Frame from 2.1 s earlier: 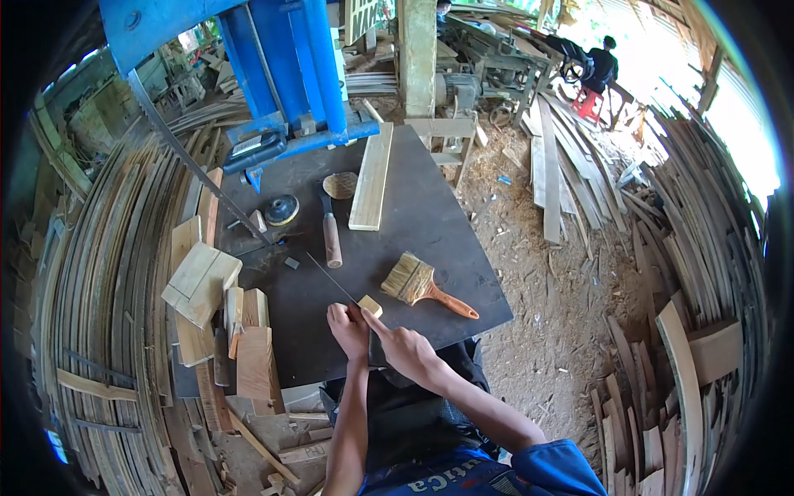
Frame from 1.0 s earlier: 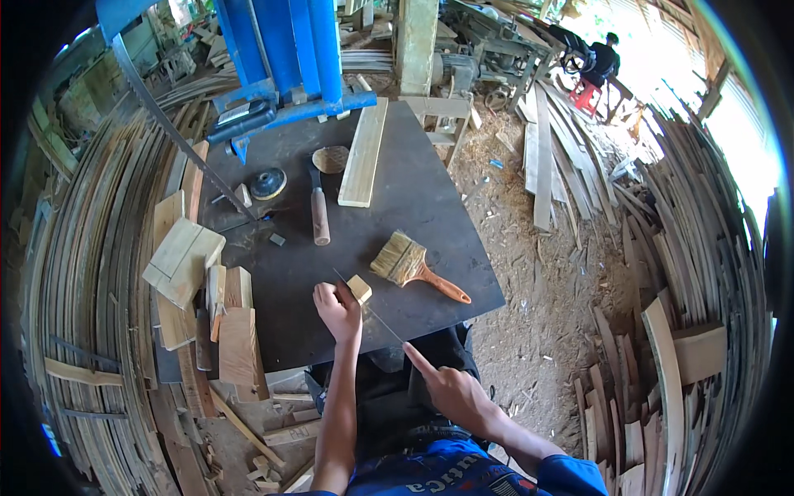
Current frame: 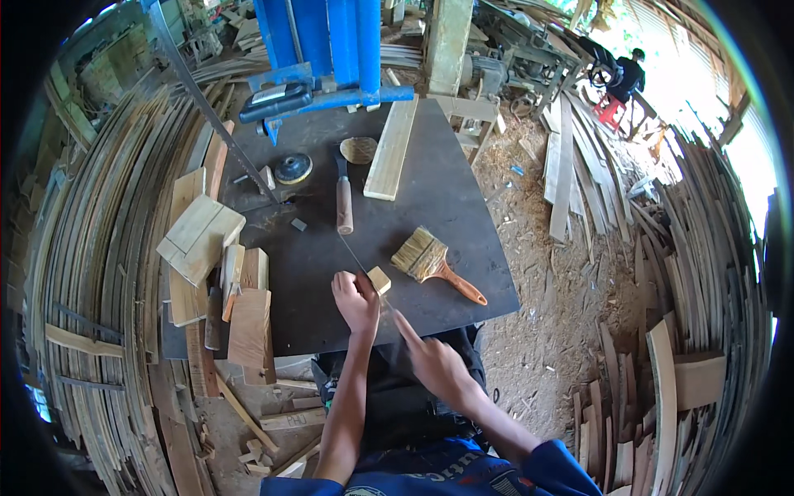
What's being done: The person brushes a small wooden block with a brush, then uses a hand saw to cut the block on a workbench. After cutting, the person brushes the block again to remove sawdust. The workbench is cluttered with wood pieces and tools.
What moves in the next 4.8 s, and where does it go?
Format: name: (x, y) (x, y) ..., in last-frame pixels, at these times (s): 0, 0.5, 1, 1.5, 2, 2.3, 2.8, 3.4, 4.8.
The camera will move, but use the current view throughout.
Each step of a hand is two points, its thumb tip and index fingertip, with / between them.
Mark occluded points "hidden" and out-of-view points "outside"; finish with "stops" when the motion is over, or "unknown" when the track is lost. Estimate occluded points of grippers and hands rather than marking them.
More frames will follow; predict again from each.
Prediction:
small wooden block: (377, 281) (380, 281) (382, 281) (380, 281) (377, 283) (367, 282) (332, 284) (343, 294) (345, 289)
narrow hand saw with black handle: (387, 304) (399, 313) (383, 291) (405, 319) (470, 238) (457, 229) stops
wide paintbrush with orange handle: (437, 264) (437, 264) (437, 264) (437, 264) (437, 264) (436, 264) (432, 273) (423, 273) (359, 319)
left hand: (361, 275)/(359, 284) (364, 277)/(360, 286) (362, 274)/(359, 283) (364, 272)/(362, 282) (380, 290)/(365, 271) (369, 296)/(358, 273) (317, 288)/(325, 260) (312, 273)/(351, 273) (319, 270)/(355, 274)
right hand: (416, 351)/(409, 314) (425, 354)/(410, 313) (419, 348)/(405, 307) (440, 373)/(426, 334) (482, 271)/(488, 249) (461, 288)/(458, 262) (450, 294)/(445, 276) (424, 275)/(426, 266) (363, 311)/(377, 315)

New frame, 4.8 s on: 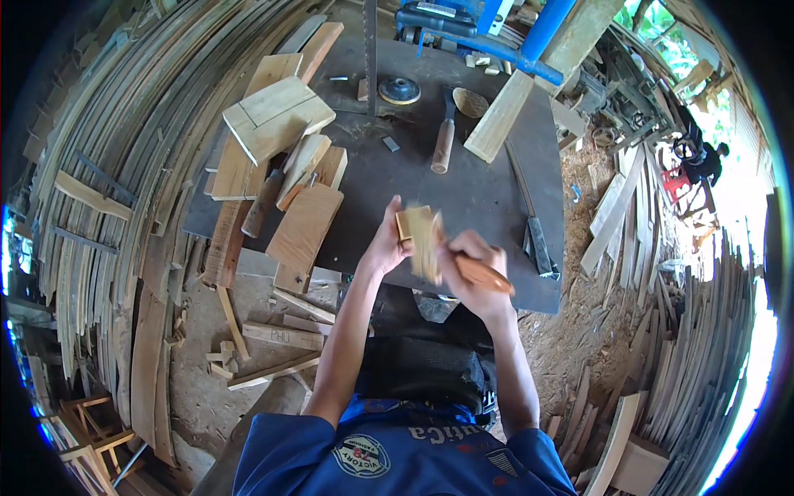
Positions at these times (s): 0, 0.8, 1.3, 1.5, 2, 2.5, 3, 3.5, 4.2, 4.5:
small wooden block: (411, 224) (402, 223) (372, 253) (291, 329) (262, 358) (328, 286) (358, 294) (360, 281) (346, 310) (358, 322)
wide paintbrush with orange handle: (452, 258) (452, 267) (524, 247) (422, 268) (423, 247) (443, 287) (469, 278) (413, 358) (407, 337) (418, 343)
left hand: (392, 195)/(427, 213) (381, 194)/(420, 212) (343, 216)/(390, 232) (250, 291)/(314, 318) (216, 366)/(257, 317) (317, 294)/(323, 257) (323, 270)/(355, 260) (329, 268)/(366, 264) (333, 267)/(358, 278) (350, 290)/(359, 302)
right hand: (444, 252)/(458, 261) (441, 247)/(456, 260) (500, 245)/(502, 244) (410, 279)/(413, 271) (412, 255)/(407, 251) (434, 296)/(429, 287) (454, 342)/(445, 330) (434, 376)/(426, 361) (413, 366)/(409, 356) (420, 355)/(414, 349)

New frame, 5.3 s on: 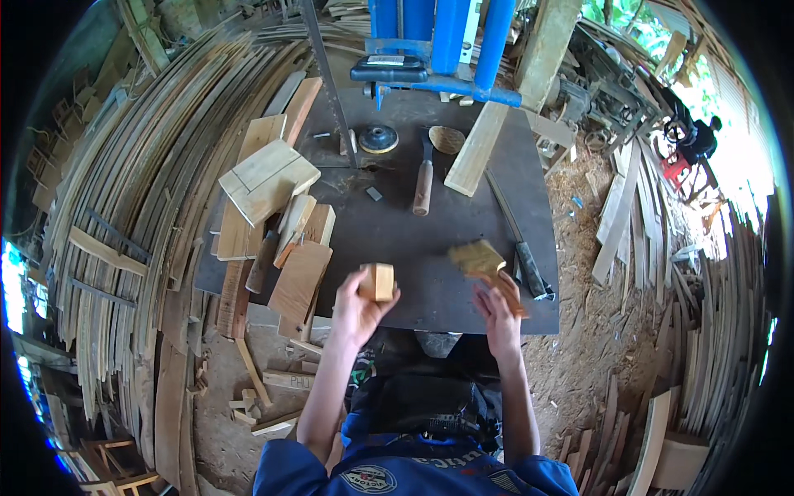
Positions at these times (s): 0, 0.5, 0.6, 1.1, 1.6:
small wooden block: (377, 281) (358, 166) (355, 172) stops
wide paintbrush with orange handle: (489, 272) (461, 273) (461, 273) (484, 265) (475, 260)
round sandpaper disc: (447, 140) (447, 140) (447, 140) (442, 144) (424, 126)
left hand: (361, 265)/(374, 267) (388, 167)/(381, 159) (413, 153)/(407, 147) (424, 145)/(417, 148) (419, 133)/(413, 134)
right hand: (490, 293)/(495, 275) (481, 283)/(479, 279) (474, 279)/(477, 277) (476, 277)/(487, 271) (474, 273)/(485, 266)

